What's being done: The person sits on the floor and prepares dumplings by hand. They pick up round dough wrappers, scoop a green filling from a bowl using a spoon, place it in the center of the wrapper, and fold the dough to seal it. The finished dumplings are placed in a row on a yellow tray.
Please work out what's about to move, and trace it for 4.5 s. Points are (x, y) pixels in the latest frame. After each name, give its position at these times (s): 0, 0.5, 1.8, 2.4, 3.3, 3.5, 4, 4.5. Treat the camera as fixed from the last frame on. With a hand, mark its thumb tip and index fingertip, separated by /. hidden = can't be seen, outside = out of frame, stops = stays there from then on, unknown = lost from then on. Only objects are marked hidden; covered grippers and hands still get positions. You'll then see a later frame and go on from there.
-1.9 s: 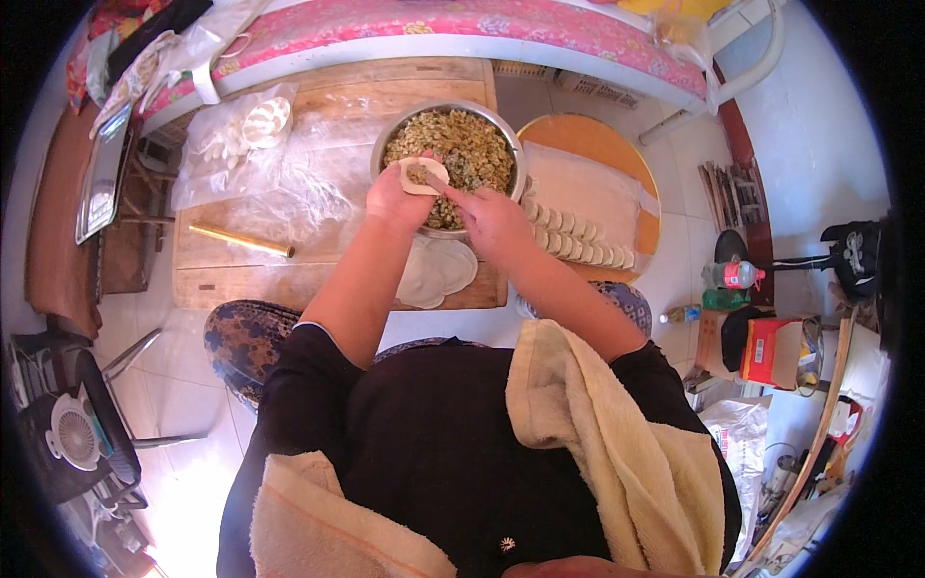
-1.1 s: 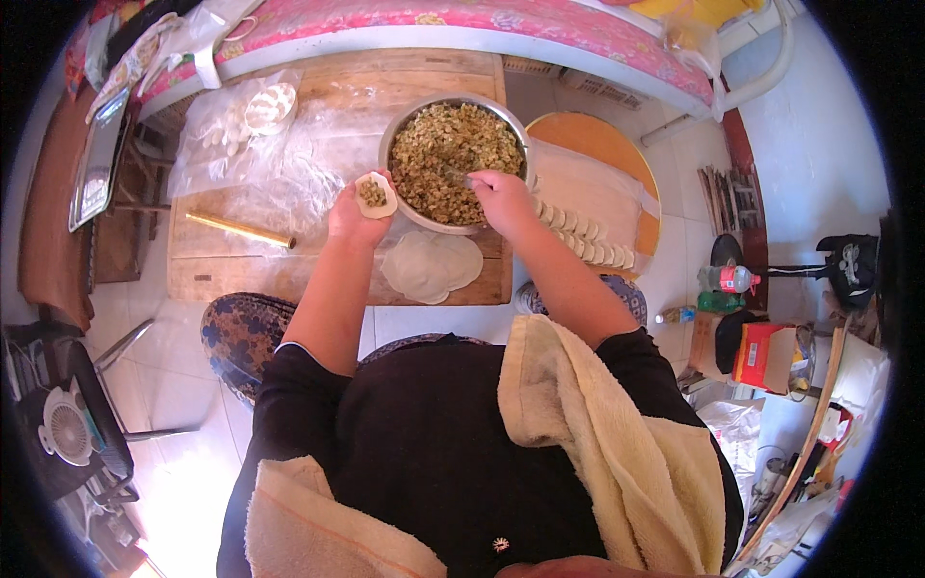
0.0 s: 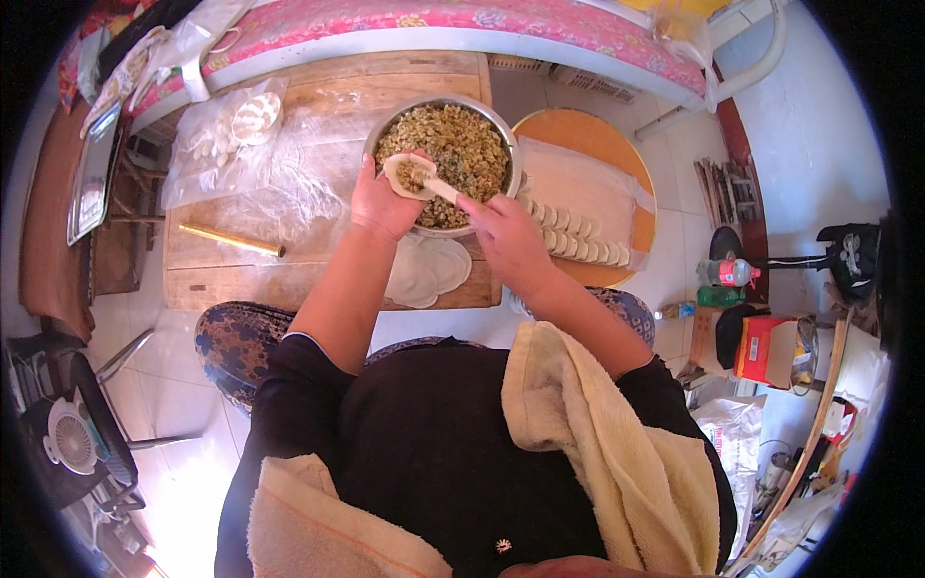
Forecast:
flat metal filling spatula: (439, 186) (452, 181) (469, 198) hidden hidden hidden hidden hidden
round dough dumpling wrapper: (410, 176) (402, 169) (408, 172) (398, 236) (393, 304) (404, 309) (391, 293) (400, 316)
left hand: (368, 157)/(411, 149) (383, 150)/(404, 137) (366, 147)/(408, 137) (366, 200)/(399, 193) (386, 329)/(436, 271) (435, 338)/(448, 270) (406, 323)/(400, 239) (424, 340)/(388, 230)
right hand: (475, 225)/(461, 202) (492, 215)/(478, 192) (478, 215)/(475, 192) (426, 291)/(421, 238) (416, 306)/(422, 290) (409, 318)/(401, 254) (419, 315)/(417, 234) (417, 331)/(397, 291)

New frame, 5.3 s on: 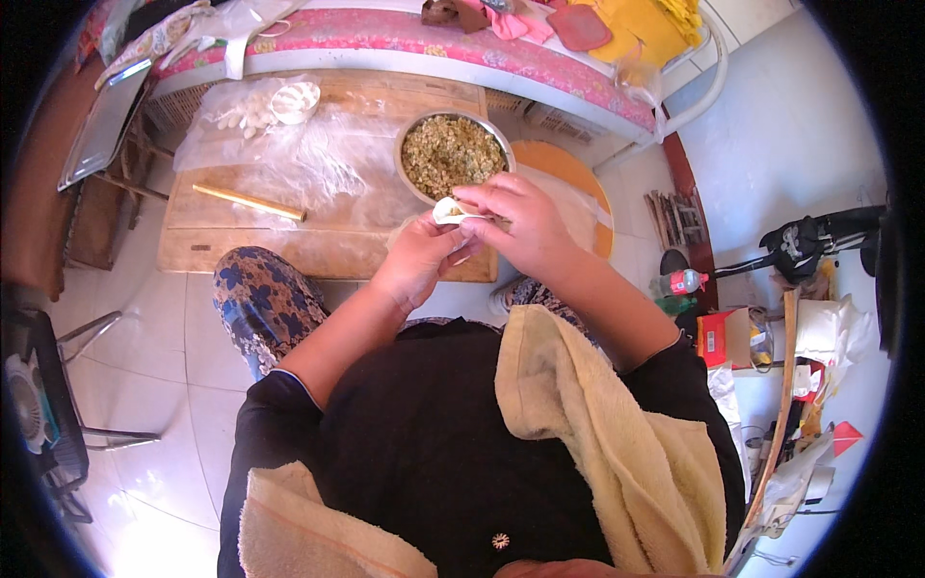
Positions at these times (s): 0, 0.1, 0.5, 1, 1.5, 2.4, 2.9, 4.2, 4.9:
round dough dumpling wrapper: (454, 211) (451, 213) (450, 221) (439, 214) (452, 214) (456, 204) (455, 209) (463, 225) (466, 237)
left hand: (469, 226)/(476, 208) (468, 226)/(475, 209) (464, 230)/(467, 212) (456, 214)/(466, 198) (459, 223)/(466, 216) (451, 215)/(454, 187) (449, 214)/(453, 193) (467, 240)/(442, 176) (474, 241)/(483, 212)
right hand: (475, 221)/(468, 206) (473, 222)/(464, 208) (460, 217)/(457, 209) (455, 215)/(454, 204) (439, 209)/(429, 202) (480, 225)/(483, 186) (476, 227)/(471, 199) (468, 223)/(468, 210) (481, 233)/(469, 204)

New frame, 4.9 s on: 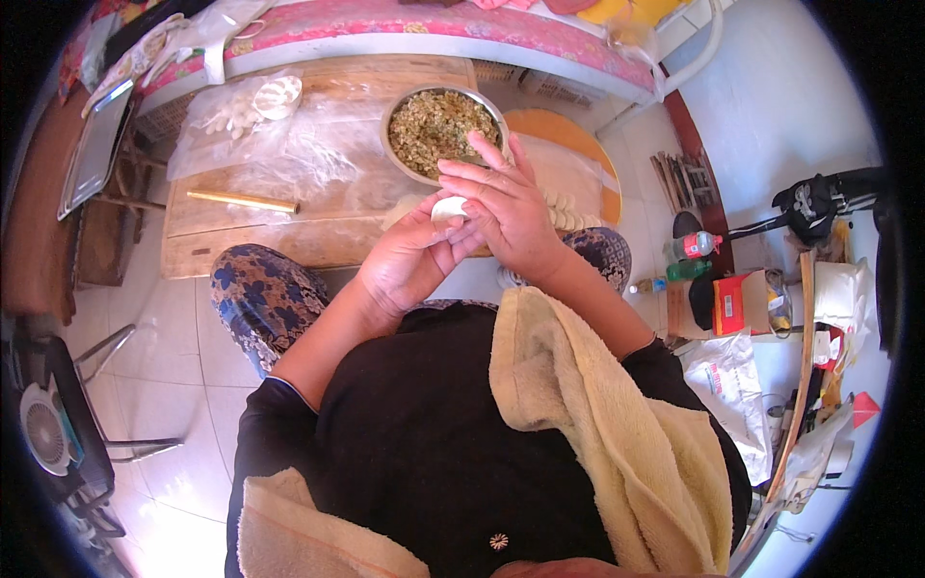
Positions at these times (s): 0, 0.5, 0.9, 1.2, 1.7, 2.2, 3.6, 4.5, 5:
round dough dumpling wrapper: (451, 211) (456, 208) (462, 212) (464, 216) (473, 222) (469, 226) (482, 228) (484, 217) (500, 219)
left hand: (458, 215)/(468, 184) (464, 215)/(465, 180) (474, 225)/(475, 189) (482, 228)/(484, 190) (495, 242)/(504, 187) (495, 243)/(503, 193) (486, 217)/(495, 211) (459, 226)/(472, 208) (486, 230)/(492, 215)
right hand: (467, 206)/(451, 177) (486, 210)/(492, 198) (491, 214)/(495, 207) (491, 224)/(492, 201) (492, 239)/(491, 223) (491, 232)/(484, 217) (484, 205)/(475, 189) (506, 177)/(470, 190) (522, 179)/(492, 192)

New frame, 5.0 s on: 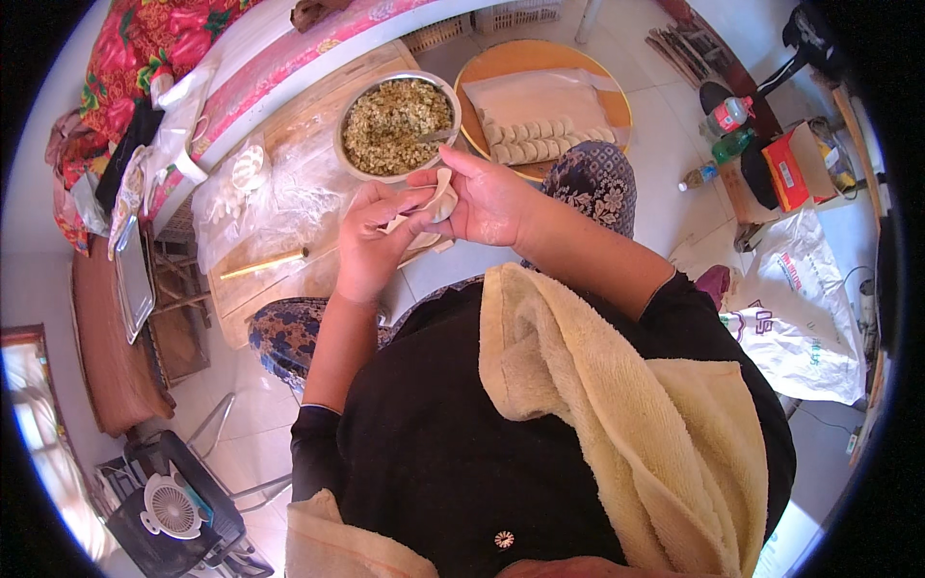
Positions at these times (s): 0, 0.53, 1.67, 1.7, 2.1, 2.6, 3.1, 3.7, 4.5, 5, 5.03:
flat metal filling spatula: (434, 137) (434, 137) (434, 137) (434, 137) (434, 137) (434, 137) (434, 137) (430, 141) (406, 131) (412, 145) (409, 144)
round dough dumpling wrapper: (438, 198) (444, 193) (581, 133) (580, 133) (573, 131) hidden hidden hidden hidden hidden hidden
round dough dumpling wrapper: hidden hidden hidden hidden hidden hidden (408, 217) (377, 250) (328, 226) (337, 190) (339, 189)
left hand: (427, 215)/(426, 199) (435, 204)/(432, 185) (384, 231)/(386, 226) (385, 232)/(387, 226) (396, 224)/(397, 221) (378, 236)/(375, 237) (414, 230)/(394, 233) (368, 250)/(357, 250) (310, 222)/(315, 211) (320, 186)/(332, 166) (321, 186)/(333, 166)
right hand: (447, 145)/(415, 177) (454, 141)/(423, 170) (585, 130)/(586, 122) (584, 130)/(584, 124) (576, 129)/(578, 127) (581, 113)/(586, 109) (438, 106)/(457, 110) (441, 153)/(446, 143) (426, 134)/(416, 132) (425, 141)/(422, 143) (423, 140)/(420, 143)

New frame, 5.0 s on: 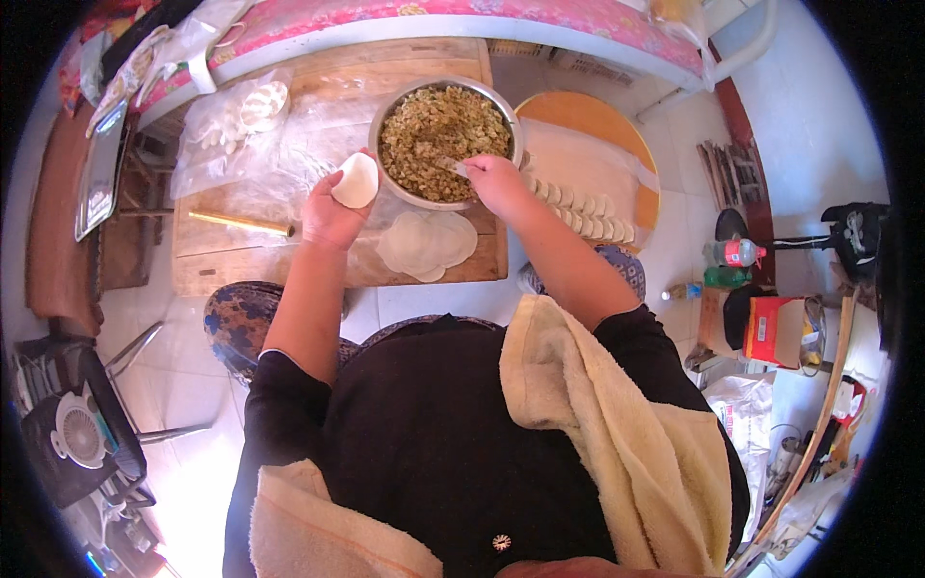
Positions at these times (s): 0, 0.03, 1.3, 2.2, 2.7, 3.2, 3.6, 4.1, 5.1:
flat metal filling spatula: (452, 166) (449, 163) (431, 172) (446, 155) (444, 167) (459, 164) (450, 159) (443, 169) hidden
round dough dumpling wrapper: (354, 181) (357, 180) (399, 152) (375, 178) (401, 164) (386, 166) (380, 170) (411, 164) (407, 198)
left hand: (339, 170)/(360, 152) (340, 170)/(361, 152) (370, 143)/(395, 127) (349, 168)/(370, 153) (370, 151)/(400, 139) (355, 155)/(384, 142) (349, 159)/(377, 146) (371, 144)/(410, 136) (383, 179)/(421, 164)
right hand: (468, 169)/(461, 167) (466, 166)/(459, 166) (468, 200)/(456, 183) (465, 161)/(453, 162) (461, 173)/(448, 163) (484, 174)/(477, 167) (473, 162)/(461, 162) (471, 182)/(459, 166) (442, 230)/(435, 216)

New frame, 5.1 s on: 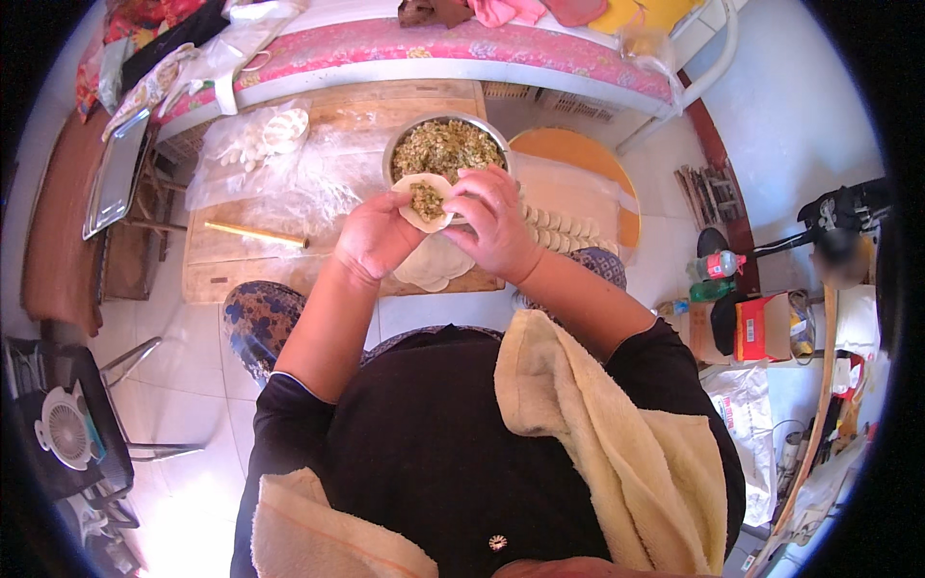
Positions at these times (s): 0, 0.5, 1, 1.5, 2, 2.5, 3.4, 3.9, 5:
round dough dumpling wrapper: (423, 202) (437, 227) (447, 243) (435, 233) (434, 239) (442, 246) (426, 240) (409, 212) (422, 238)
left hand: (404, 184)/(435, 175) (417, 199)/(454, 196) (460, 247)/(453, 194) (445, 240)/(450, 224) (435, 238)/(444, 222) (442, 242)/(456, 226) (439, 244)/(445, 213) (410, 223)/(403, 190) (427, 249)/(410, 197)
right hand: (453, 228)/(449, 212) (448, 237)/(458, 224) (455, 236)/(449, 225) (441, 231)/(432, 218) (435, 227)/(433, 214) (428, 225)/(419, 219) (431, 232)/(432, 226) (442, 226)/(430, 215) (436, 242)/(434, 221)

